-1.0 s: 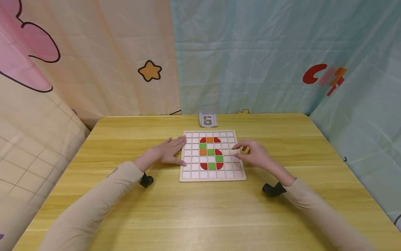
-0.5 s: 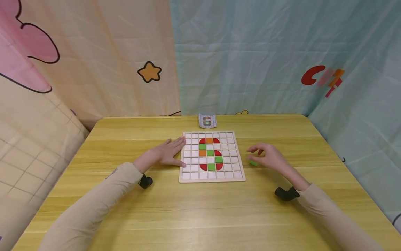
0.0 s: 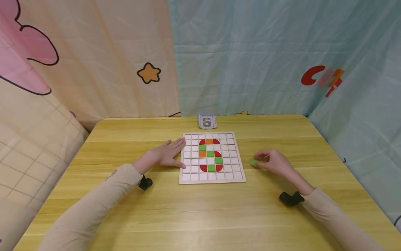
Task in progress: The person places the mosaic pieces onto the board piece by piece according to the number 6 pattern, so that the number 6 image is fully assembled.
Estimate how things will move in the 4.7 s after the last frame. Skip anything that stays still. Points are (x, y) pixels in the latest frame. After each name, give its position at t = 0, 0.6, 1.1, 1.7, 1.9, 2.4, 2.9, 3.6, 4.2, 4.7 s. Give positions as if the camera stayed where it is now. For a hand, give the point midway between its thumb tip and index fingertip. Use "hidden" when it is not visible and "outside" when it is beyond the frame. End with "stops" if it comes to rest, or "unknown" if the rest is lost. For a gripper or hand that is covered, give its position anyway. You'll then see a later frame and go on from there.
green square mosaic tile: (254, 162) (254, 163) (253, 162) (244, 157) (238, 154) (225, 154) (215, 155) (203, 160) stops
right hand: (253, 161) (254, 164) (253, 163) (244, 158) (238, 157) (225, 157) (214, 157) (202, 161) stops

